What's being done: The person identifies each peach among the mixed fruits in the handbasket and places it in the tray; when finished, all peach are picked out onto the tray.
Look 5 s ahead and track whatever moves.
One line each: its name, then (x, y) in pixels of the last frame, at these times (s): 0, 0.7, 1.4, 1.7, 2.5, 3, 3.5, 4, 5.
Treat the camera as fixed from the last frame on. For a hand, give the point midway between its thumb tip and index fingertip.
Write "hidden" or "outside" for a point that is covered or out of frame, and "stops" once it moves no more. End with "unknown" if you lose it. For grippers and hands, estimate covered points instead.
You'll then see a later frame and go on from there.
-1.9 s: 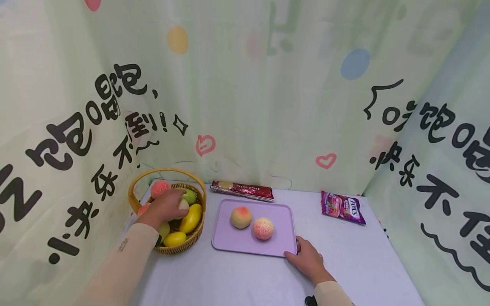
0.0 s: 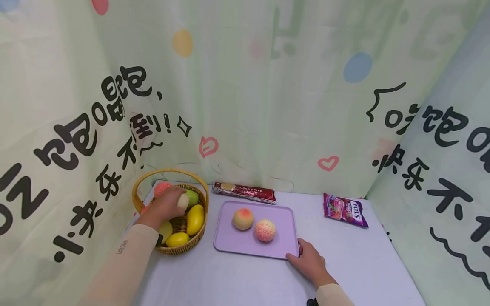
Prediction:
pale cream speckled peach: (179, 201) (175, 200) (178, 200) (182, 199) (194, 201) (205, 207) (214, 214) (219, 221) (226, 226)
left hand: (193, 200) (187, 197) (191, 197) (196, 197) (207, 200) (219, 206) (226, 212) (232, 218) (239, 223)

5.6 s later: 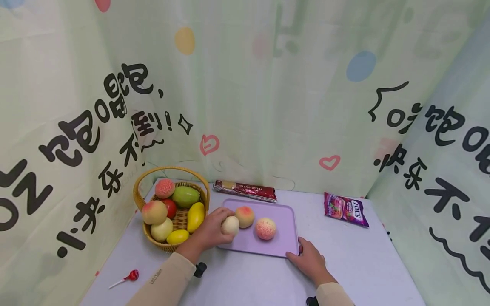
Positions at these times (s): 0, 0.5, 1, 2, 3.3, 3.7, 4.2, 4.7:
pale cream speckled peach: (230, 225) (232, 228) (235, 232) (235, 234) (231, 231) stops
left hand: (242, 224) (244, 226) (247, 230) (248, 232) (241, 227) (237, 227) (233, 225) (225, 218)

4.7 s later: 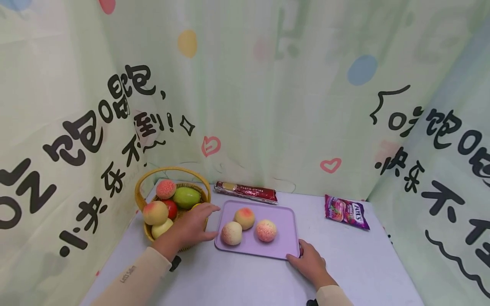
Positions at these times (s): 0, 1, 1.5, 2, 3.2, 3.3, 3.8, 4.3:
left hand: (226, 220) (201, 204) (182, 201) (175, 204) (175, 208) stops

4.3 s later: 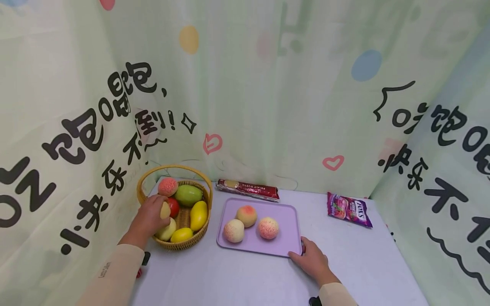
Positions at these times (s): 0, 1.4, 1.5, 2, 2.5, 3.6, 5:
yellow peach with red blush: (160, 210) (173, 206) (176, 207) (195, 207) (210, 209) (248, 226) (255, 235)
left hand: (177, 207) (188, 203) (191, 203) (208, 203) (225, 206) (261, 224) (270, 234)

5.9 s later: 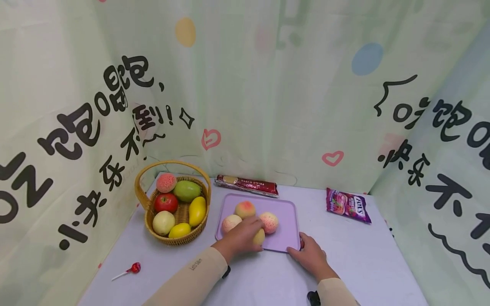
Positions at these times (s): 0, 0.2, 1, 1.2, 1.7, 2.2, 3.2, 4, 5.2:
left hand: (270, 238) (270, 237) (264, 235) (261, 235) (258, 237) (248, 229) (215, 197) (195, 182) (181, 174)

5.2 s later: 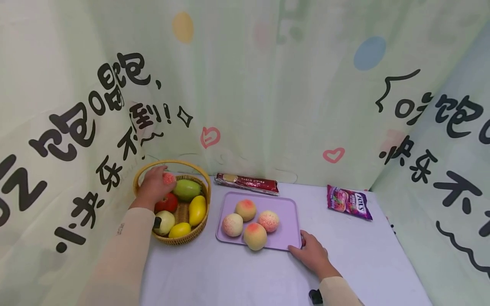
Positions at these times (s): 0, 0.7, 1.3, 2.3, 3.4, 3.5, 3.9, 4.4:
pink speckled peach: (166, 181) (167, 180) (168, 180) (166, 180) (173, 181) (174, 182) (176, 185) (187, 189)
left hand: (180, 173) (180, 175) (180, 177) (179, 178) (186, 179) (186, 179) (189, 182) (199, 186)

